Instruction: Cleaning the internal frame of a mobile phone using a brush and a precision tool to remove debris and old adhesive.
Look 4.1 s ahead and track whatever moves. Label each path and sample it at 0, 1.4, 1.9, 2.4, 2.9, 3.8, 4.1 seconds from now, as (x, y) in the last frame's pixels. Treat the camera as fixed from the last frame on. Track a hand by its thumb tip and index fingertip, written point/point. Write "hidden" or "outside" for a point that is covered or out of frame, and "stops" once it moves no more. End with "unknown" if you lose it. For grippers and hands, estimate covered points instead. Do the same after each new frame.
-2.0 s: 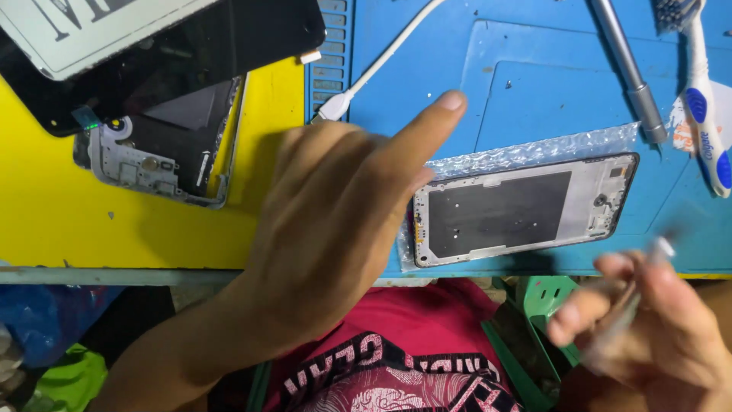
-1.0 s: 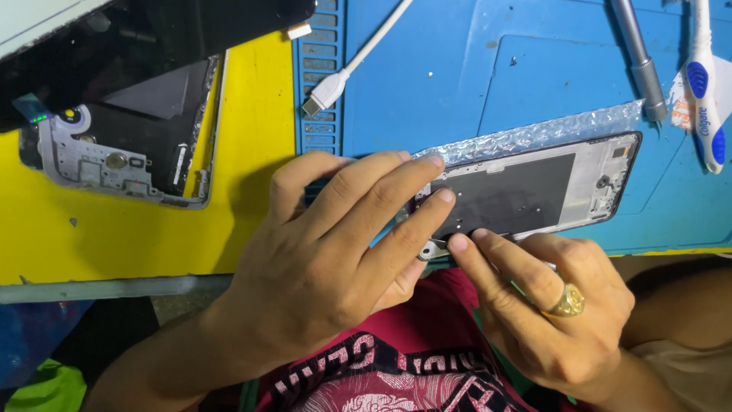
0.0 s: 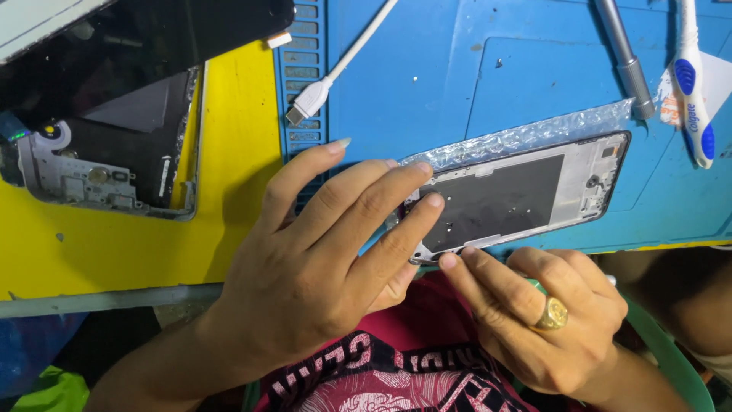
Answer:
silver and black phone frame: (515, 197) (522, 194) (524, 194) (523, 195) (526, 194) stops
slim silver precision knife: (520, 270) (525, 254) (521, 256) (520, 260) (526, 246) (525, 255) (528, 256)
left hand: (415, 224)/(429, 202) (419, 228)/(432, 205) (422, 230)/(435, 204) (425, 229)/(434, 205) (429, 230)/(437, 203) (423, 229)/(437, 207) (423, 231)/(439, 206)
right hand: (482, 298)/(447, 258) (494, 294)/(453, 252) (483, 275)/(450, 244) (483, 282)/(450, 251) (482, 257)/(452, 252) (489, 281)/(453, 249) (493, 279)/(454, 243)

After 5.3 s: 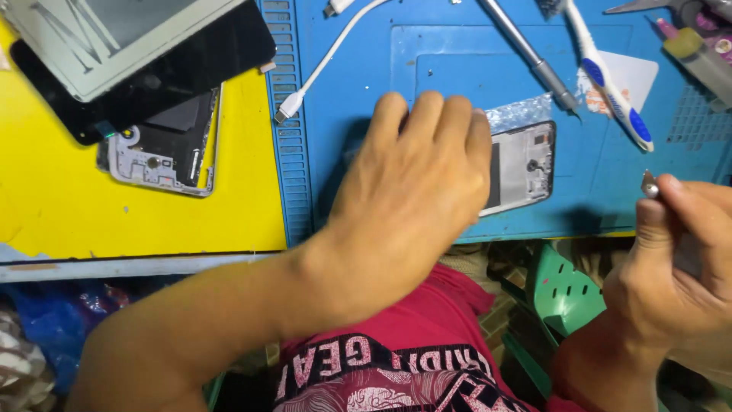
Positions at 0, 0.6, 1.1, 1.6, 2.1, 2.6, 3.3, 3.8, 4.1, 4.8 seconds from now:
silver and black phone frame: (506, 172) (396, 117) (265, 276) (312, 285) (320, 278) (323, 275) (318, 275) (260, 174) (263, 210) (259, 208)
slim silver precision knife: (651, 187) (490, 241) (441, 203) (431, 187) (424, 198) (424, 195) (428, 181) (421, 165) (434, 172) (423, 176)
bubble wrap pouch with pink sticker: (512, 116) (512, 116) (430, 132) (489, 102) stops
left hand: (458, 177)/(468, 136) (401, 133)/(431, 89) (263, 289)/(295, 215) (369, 370)/(299, 227) (361, 336)/(310, 226) (360, 333)/(317, 231) (357, 325)/(318, 217) (313, 277)/(302, 125) (312, 288)/(291, 140) (326, 352)/(300, 206)
right hand: (649, 190)/(668, 183) (521, 245)/(501, 231) (411, 218)/(385, 200) (456, 180)/(435, 163) (378, 216)/(368, 196) (378, 210)/(368, 190) (367, 198)/(360, 176) (376, 184)/(357, 165) (379, 194)/(364, 173) (374, 187)/(367, 171)

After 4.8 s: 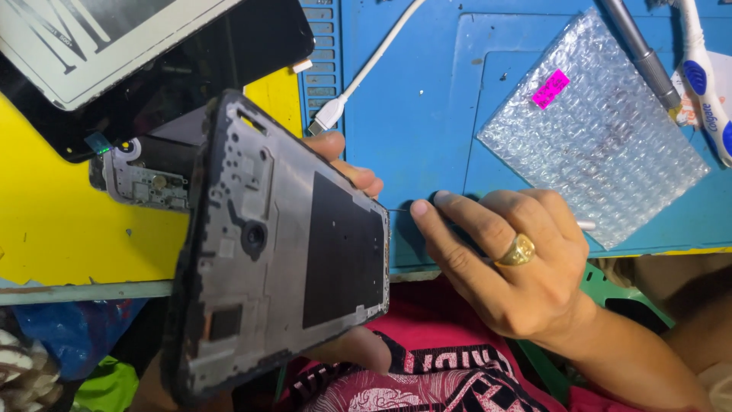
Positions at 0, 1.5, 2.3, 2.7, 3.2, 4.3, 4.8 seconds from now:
silver and black phone frame: (292, 250) (369, 347) (369, 348) (327, 320) (307, 170) (306, 207) (349, 366)
slim silver precision knife: (492, 217) (483, 235) (488, 252) (493, 234) (487, 216) (500, 219) (527, 224)
left hand: outside/(341, 249) (409, 396)/(370, 296) (413, 403)/(367, 301) (307, 266)/(349, 212) (389, 331)/(335, 121) (372, 362)/(324, 150) (331, 383)/(357, 320)
right hand: (429, 225)/(421, 205) (420, 242)/(411, 219) (416, 272)/(411, 239) (426, 250)/(422, 221) (411, 217)/(408, 205) (421, 220)/(408, 204) (496, 218)/(473, 197)

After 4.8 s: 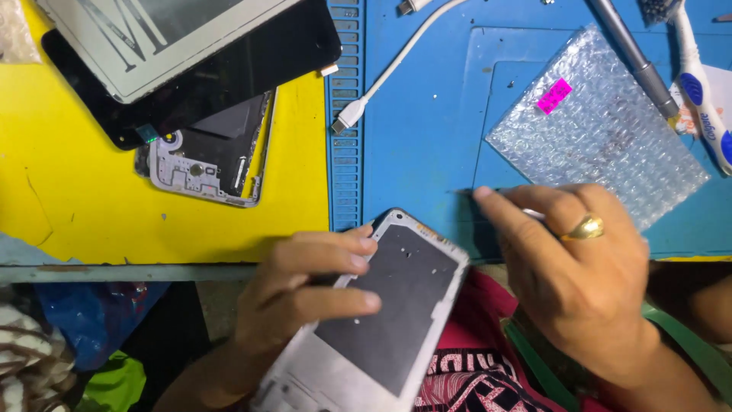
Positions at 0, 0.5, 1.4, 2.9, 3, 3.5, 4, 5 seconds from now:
silver and black phone frame: (366, 332) (428, 318) (430, 302) (426, 293) (428, 291) (429, 293) (441, 295) (371, 306)
slim silver precision knife: (533, 214) (470, 245) (477, 234) (479, 245) (492, 238) (496, 226) (576, 227) (538, 237)
left hand: (351, 344)/(373, 293) (402, 327)/(424, 313) (414, 311)/(427, 304) (409, 312)/(424, 303) (409, 311)/(425, 303) (413, 309)/(428, 302) (431, 318)/(439, 306) (402, 329)/(359, 191)
right hand: (504, 208)/(482, 189) (433, 249)/(421, 223) (421, 253)/(410, 223) (419, 262)/(411, 238) (437, 247)/(427, 229) (437, 228)/(430, 211) (508, 223)/(504, 209) (501, 244)/(479, 223)

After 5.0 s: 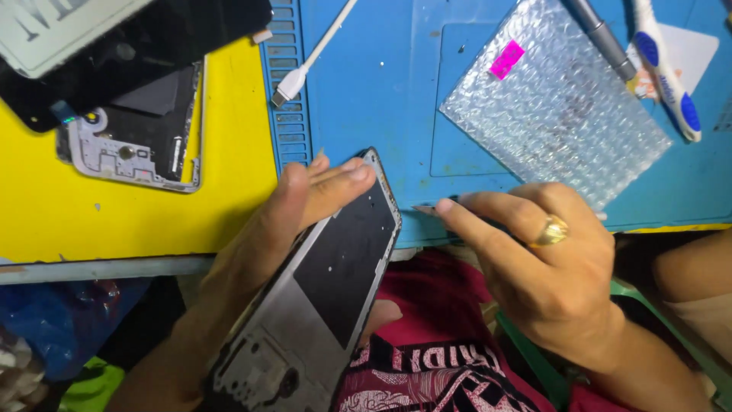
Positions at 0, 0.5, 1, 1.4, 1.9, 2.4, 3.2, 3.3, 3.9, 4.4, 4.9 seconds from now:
silver and black phone frame: (324, 292) (338, 269) (339, 252) (349, 274) (370, 276) (384, 286) (334, 280) (335, 284) (364, 267) (389, 290) (380, 254)
slim silver precision knife: (503, 214) (489, 208) (483, 205) (485, 224) (484, 230) (492, 248) (486, 208) (486, 210) (483, 231) (494, 258) (493, 221)
left hand: (365, 316)/(298, 166) (386, 331)/(352, 178) (324, 338)/(370, 193) (328, 345)/(383, 228) (367, 369)/(393, 298) (399, 366)/(410, 333) (392, 319)/(346, 230) (395, 324)/(349, 230) (375, 360)/(365, 286) (408, 373)/(417, 337) (410, 244)/(463, 145)
right hand: (467, 223)/(444, 202) (432, 221)/(425, 196) (433, 224)/(423, 196) (435, 231)/(421, 206) (431, 243)/(422, 216) (426, 265)/(423, 230) (426, 221)/(420, 197) (427, 229)/(420, 198) (434, 247)/(423, 215) (428, 278)/(426, 238) (500, 224)/(492, 204)

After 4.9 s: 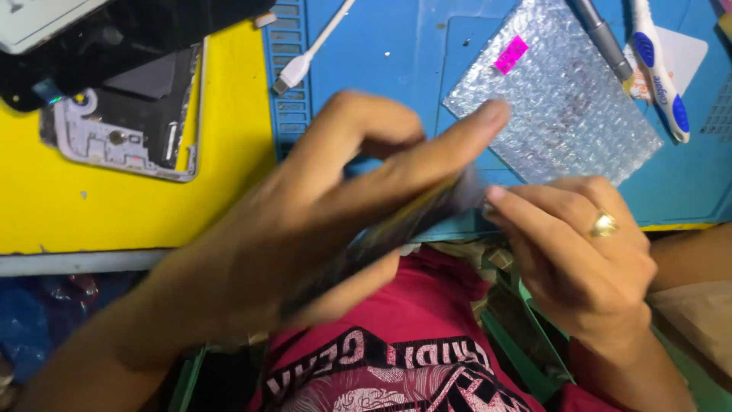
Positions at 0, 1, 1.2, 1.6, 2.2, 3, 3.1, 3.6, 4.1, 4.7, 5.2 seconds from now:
silver and black phone frame: (383, 238) (447, 86) (447, 85) (443, 86) (460, 91) (467, 86) (466, 85) (464, 85) (460, 82) (460, 83) hidden
slim silver precision knife: (492, 211) (471, 195) (471, 193) (469, 201) (489, 199) (498, 173) (494, 172) (494, 175) (490, 174) (503, 170) (506, 177)
left hand: (412, 229)/(473, 124) (434, 131)/(449, 90) (436, 127)/(428, 100) (432, 136)/(444, 93) (444, 136)/(424, 90) (448, 131)/(381, 107) (448, 131)/(383, 108) (446, 130)/(389, 106) (449, 131)/(383, 105) (447, 125)/(395, 103) unknown
right hand: (500, 214)/(491, 193) (441, 196)/(430, 185) (440, 196)/(430, 184) (431, 219)/(422, 196) (436, 206)/(424, 200) (454, 184)/(436, 183) (448, 180)/(431, 183) (440, 180)/(421, 181) (436, 182)/(421, 181) (451, 183)/(440, 186) (454, 184)/(447, 191)

